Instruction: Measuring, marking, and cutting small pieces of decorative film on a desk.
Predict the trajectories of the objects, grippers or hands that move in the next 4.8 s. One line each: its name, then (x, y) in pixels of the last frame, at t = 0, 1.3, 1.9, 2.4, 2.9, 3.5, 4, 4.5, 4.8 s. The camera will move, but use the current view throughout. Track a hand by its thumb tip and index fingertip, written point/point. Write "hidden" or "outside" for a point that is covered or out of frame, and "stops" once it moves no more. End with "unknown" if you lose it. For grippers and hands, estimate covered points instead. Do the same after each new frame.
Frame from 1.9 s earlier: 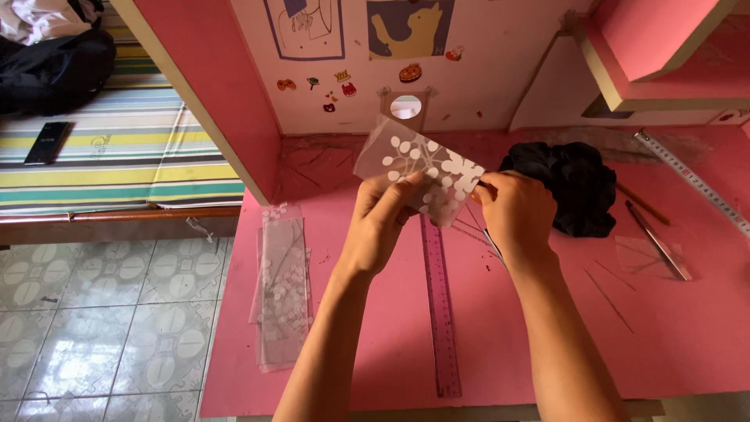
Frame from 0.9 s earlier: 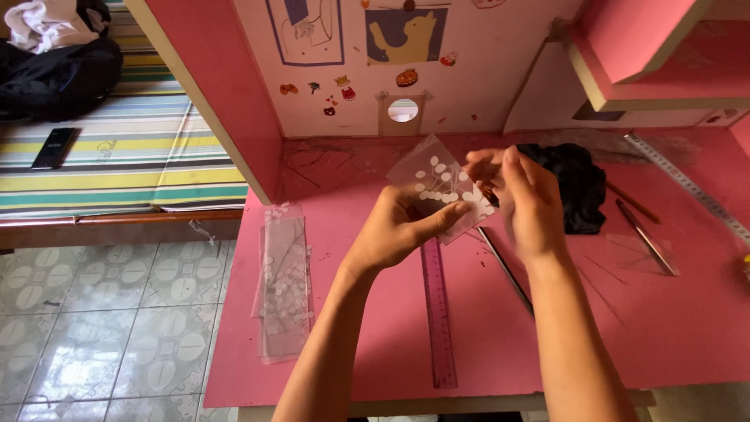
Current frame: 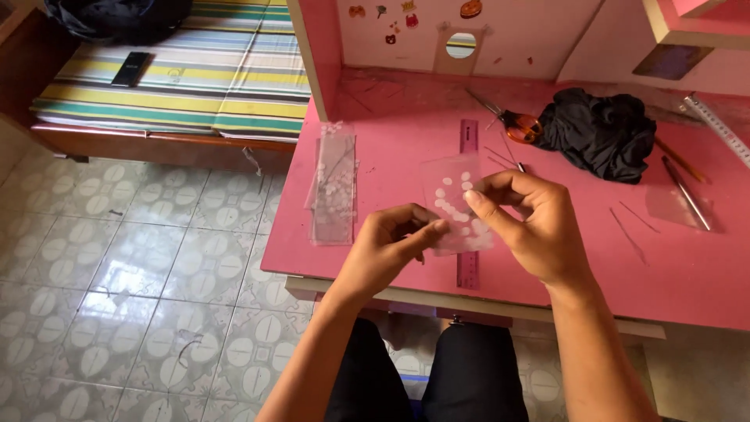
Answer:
frosted film piece with white leaf pattern: (457, 204) (430, 189) (440, 203) (428, 225) (433, 220) (431, 218) (434, 215) hidden hidden
translucent pink ruler: (469, 204) (494, 202) (501, 198) (484, 204) (453, 196) (446, 194) stops
left hand: (446, 226)/(444, 230) (415, 207)/(406, 206) (431, 215)/(428, 212) (419, 209)/(425, 202) (433, 229)/(438, 216) (425, 226)/(432, 214) (433, 219)/(441, 196) (430, 218)/(446, 192) (433, 215)/(447, 191)
right hand: (472, 195)/(470, 198) (501, 285)/(505, 257) (515, 272)/(519, 254) (490, 288)/(493, 266) (448, 278)/(450, 259) (444, 280)/(448, 275) (442, 276)/(444, 271) (447, 271)/(447, 265) (449, 271)/(447, 264)

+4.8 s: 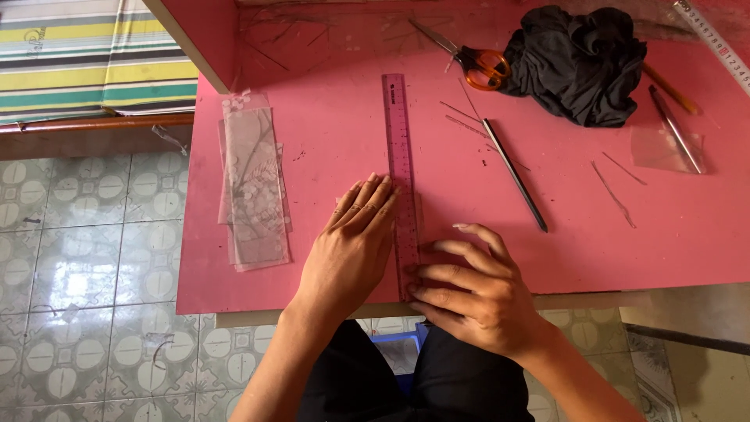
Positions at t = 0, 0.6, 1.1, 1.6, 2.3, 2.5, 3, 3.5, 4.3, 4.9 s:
left hand: (385, 223)/(398, 189) (388, 222)/(398, 189) (386, 224)/(400, 192) (384, 226)/(398, 189) (382, 226)/(397, 190) (384, 226)/(397, 190) (384, 226)/(398, 190) (381, 227)/(397, 190) (379, 230)/(398, 190) (411, 235)/(394, 199)

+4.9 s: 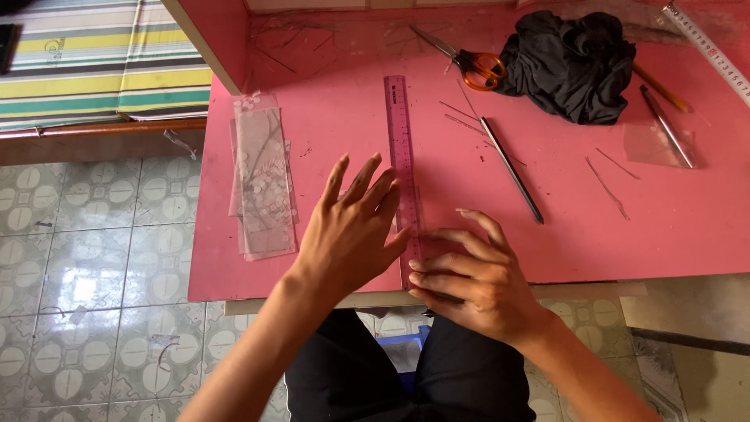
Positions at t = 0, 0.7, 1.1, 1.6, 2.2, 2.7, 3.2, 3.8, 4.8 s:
slim dark pen: (512, 170) (512, 170) (496, 142) (481, 154) (481, 155) (484, 161) (481, 164) (486, 201) (500, 102)
left hand: (412, 224)/(396, 190) (406, 237)/(396, 193) stops
right hand: (407, 288)/(412, 283) (524, 182)/(542, 157) (473, 156)/(472, 144) (429, 180)/(441, 173) (426, 175)/(440, 171) (428, 181)/(444, 178) (424, 181)/(440, 179) (424, 226)/(440, 219) (447, 151)/(461, 141)

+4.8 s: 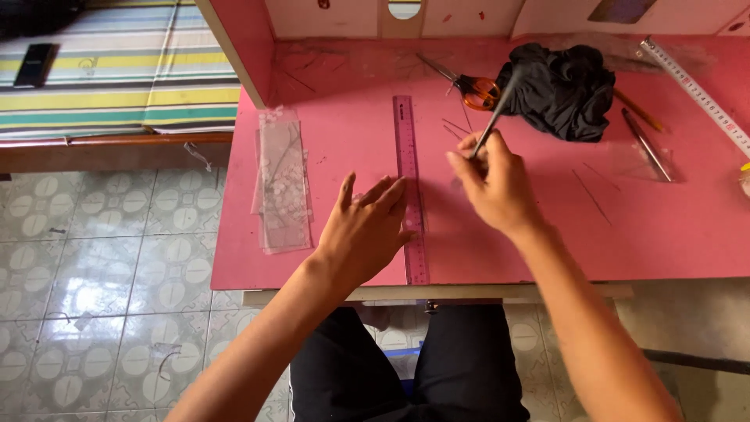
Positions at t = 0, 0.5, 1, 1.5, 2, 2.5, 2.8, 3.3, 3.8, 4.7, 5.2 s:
frosted film piece with white leaf pattern: hidden (387, 207) (381, 136) (381, 76) outside (359, 9) outside outside outside outside (383, 2)
orange-handled scissors: (463, 84) (463, 84) (463, 84) (463, 84) (463, 84) (463, 79) (468, 59) (446, 29) (447, 61) stops
slim dark pen: (495, 117) (473, 160) (473, 160) (473, 160) (473, 160) (473, 160) (473, 160) (473, 160) hidden hidden hidden
left hand: (411, 236)/(406, 191) (385, 216)/(370, 189) (384, 142)/(383, 122) (411, 89)/(417, 97) outside/(385, 21) (401, 28)/(400, 33) outside outside (421, 5)/(410, 8) (425, 22)/(416, 27) (423, 24)/(414, 27)
right hand: (448, 159)/(461, 151) (406, 235)/(411, 210) (437, 168)/(439, 138) (435, 113)/(437, 101) (506, 155)/(504, 148) (483, 93)/(483, 81) (482, 78)/(483, 51) (424, 66)/(424, 73) (432, 83)/(411, 58) (425, 88)/(414, 86) (423, 86)/(415, 91)

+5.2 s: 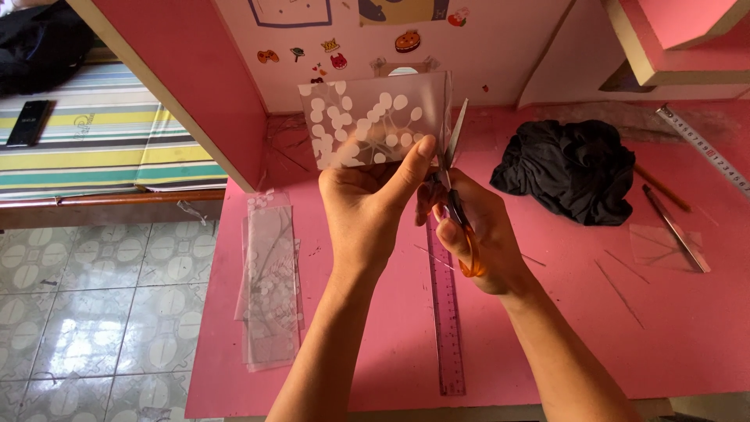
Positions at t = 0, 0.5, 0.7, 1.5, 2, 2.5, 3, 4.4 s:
orange-handled scissors: (451, 192) (455, 193) (454, 193) (446, 188) (445, 189) (444, 189) (441, 189) (434, 188)
right hand: (425, 223)/(416, 212) (429, 218)/(417, 209) (427, 217)/(417, 211) (423, 218)/(418, 215) (421, 218)/(418, 221) (420, 219)/(416, 221) (419, 221)/(421, 227) (416, 218)/(410, 216)

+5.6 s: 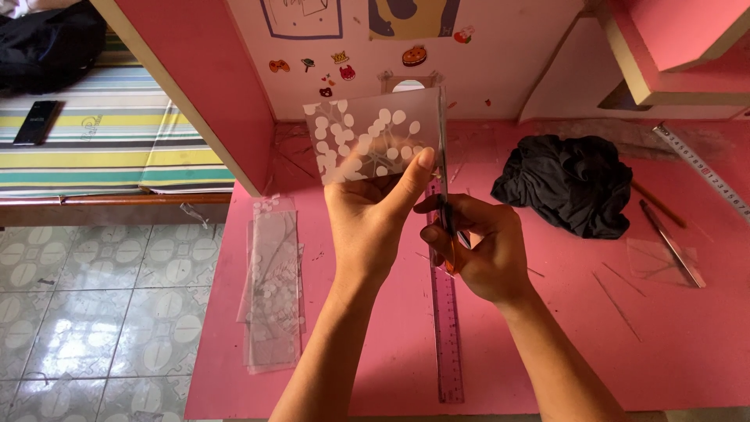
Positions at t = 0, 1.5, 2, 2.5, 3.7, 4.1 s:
frosted film piece with white leaf pattern: (375, 135) (385, 161) (387, 162) (386, 162) (381, 160) (385, 147)
orange-handled scissors: (445, 195) (451, 201) (452, 201) (451, 201) (475, 186) (501, 155)
left hand: (430, 161)/(416, 155) (440, 158)/(434, 172) (435, 159)/(432, 169) (440, 160)/(436, 171) (432, 157)/(430, 170) (415, 152)/(425, 145)
right hand: (423, 227)/(419, 217) (428, 232)/(426, 236) (427, 233)/(425, 238) (428, 230)/(425, 237) (458, 213)/(428, 211) (488, 172)/(474, 143)

